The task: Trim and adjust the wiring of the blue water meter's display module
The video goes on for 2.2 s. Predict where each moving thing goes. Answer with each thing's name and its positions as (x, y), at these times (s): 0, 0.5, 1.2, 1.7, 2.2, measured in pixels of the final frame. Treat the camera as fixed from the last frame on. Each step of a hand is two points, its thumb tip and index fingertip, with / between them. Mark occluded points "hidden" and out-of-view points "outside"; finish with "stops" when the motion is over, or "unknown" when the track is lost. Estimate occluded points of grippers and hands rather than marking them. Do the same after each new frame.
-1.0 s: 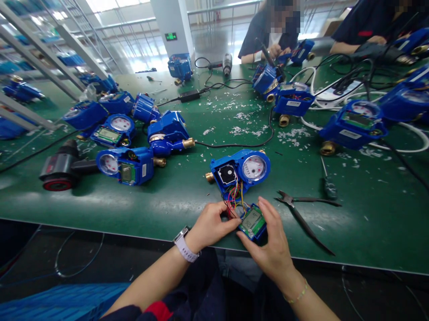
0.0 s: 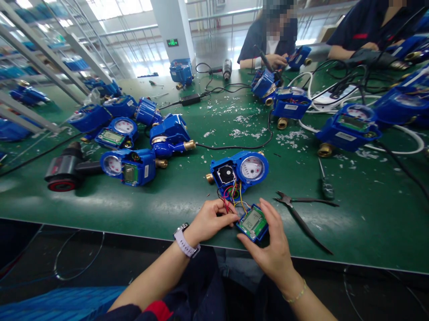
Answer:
left hand: (241, 218)/(235, 216) (240, 214)/(236, 214) (232, 207)/(230, 222) (239, 218)/(233, 227) (238, 216)/(237, 221)
right hand: (243, 230)/(260, 204) (242, 230)/(264, 205) (245, 230)/(270, 207) stops

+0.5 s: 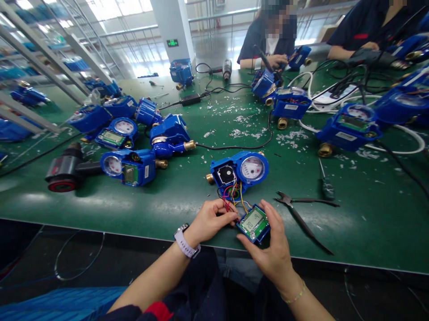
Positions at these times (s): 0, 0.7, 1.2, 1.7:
left hand: (240, 215)/(236, 214) (233, 207)/(230, 222) (240, 218)/(233, 227) (239, 216)/(237, 222)

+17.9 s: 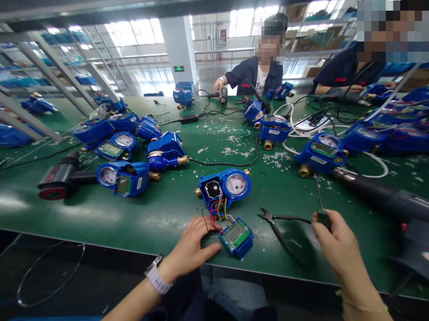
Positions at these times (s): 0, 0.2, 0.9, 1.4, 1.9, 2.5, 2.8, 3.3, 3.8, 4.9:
dark green-handled screwdriver: (322, 210) (276, 236) (262, 241) (259, 245) (257, 247) (252, 232) (256, 231) (274, 226) (256, 225) (227, 224)
red and black wires: (211, 219) (212, 220) (213, 221) (213, 221) (214, 220) (206, 218) (208, 217) (209, 216) (218, 211) (214, 219)
left hand: (220, 243)/(222, 230) (222, 237)/(223, 234) (219, 231)/(217, 236) (219, 233)/(217, 235) (219, 233)/(218, 234) (213, 228)/(210, 231) (212, 228)/(214, 225) (215, 232)/(214, 231) (221, 225)/(225, 216) (213, 228)/(216, 211)
right hand: (311, 219)/(310, 214) (256, 246)/(263, 229) (240, 252)/(248, 243) (237, 253)/(246, 246) (236, 255)/(246, 249) (234, 238)/(245, 240) (236, 239)/(249, 241) (251, 227)/(258, 245) (238, 226)/(234, 223) (216, 225)/(215, 231)

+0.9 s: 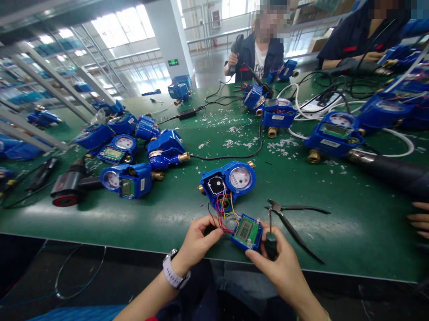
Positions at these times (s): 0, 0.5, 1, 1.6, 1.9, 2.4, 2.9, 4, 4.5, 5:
blue display module with green LCD board: (247, 233) (246, 233) (245, 233) (236, 232) (240, 233) stops
dark green-handled screwdriver: (271, 235) (268, 240) (266, 242) (259, 227) (264, 225) (283, 220) (263, 220) (232, 221) (225, 222) (230, 225)
red and black wires: (218, 218) (218, 218) (219, 217) (211, 215) (213, 214) (214, 214) (222, 208) (219, 216) (215, 218) (213, 219)
left hand: (225, 228)/(224, 232) (225, 230)/(223, 232) (225, 230)/(225, 231) (218, 226)/(216, 228) (218, 225)/(220, 222) (221, 229)/(220, 228) (226, 222)/(229, 212) (218, 225)/(220, 208) (216, 228)/(216, 208) (214, 228)/(215, 212)
right hand: (248, 248)/(257, 238) (246, 249)/(254, 241) (244, 251)/(255, 244) (241, 234)/(253, 235) (243, 235)/(258, 236) (258, 222)/(267, 240) (244, 223)/(240, 219) (221, 223)/(221, 229) stops

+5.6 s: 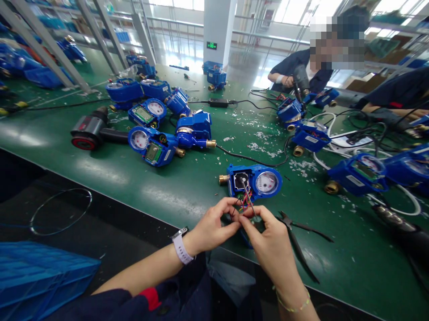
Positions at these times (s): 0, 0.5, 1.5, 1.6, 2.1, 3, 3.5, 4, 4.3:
dark green-handled screwdriver: (254, 215) (245, 214) (255, 222) (255, 222) (251, 224) (247, 218) (251, 221) (258, 226) (256, 225)
left hand: (240, 223)/(241, 205) (240, 222)/(239, 210) (235, 219)/(234, 221) (235, 219)/(234, 221) (237, 213)/(230, 223) (237, 222)/(236, 225) (240, 223)/(236, 223) (242, 218)/(236, 221) (240, 221)/(238, 224)
right hand: (242, 215)/(242, 218) (240, 221)/(241, 220) (248, 225)/(249, 226) (248, 226)/(249, 227) (245, 228)/(246, 228) (244, 223)/(246, 217) (244, 223)/(249, 214) (247, 227)/(252, 224) (245, 223)/(250, 219)

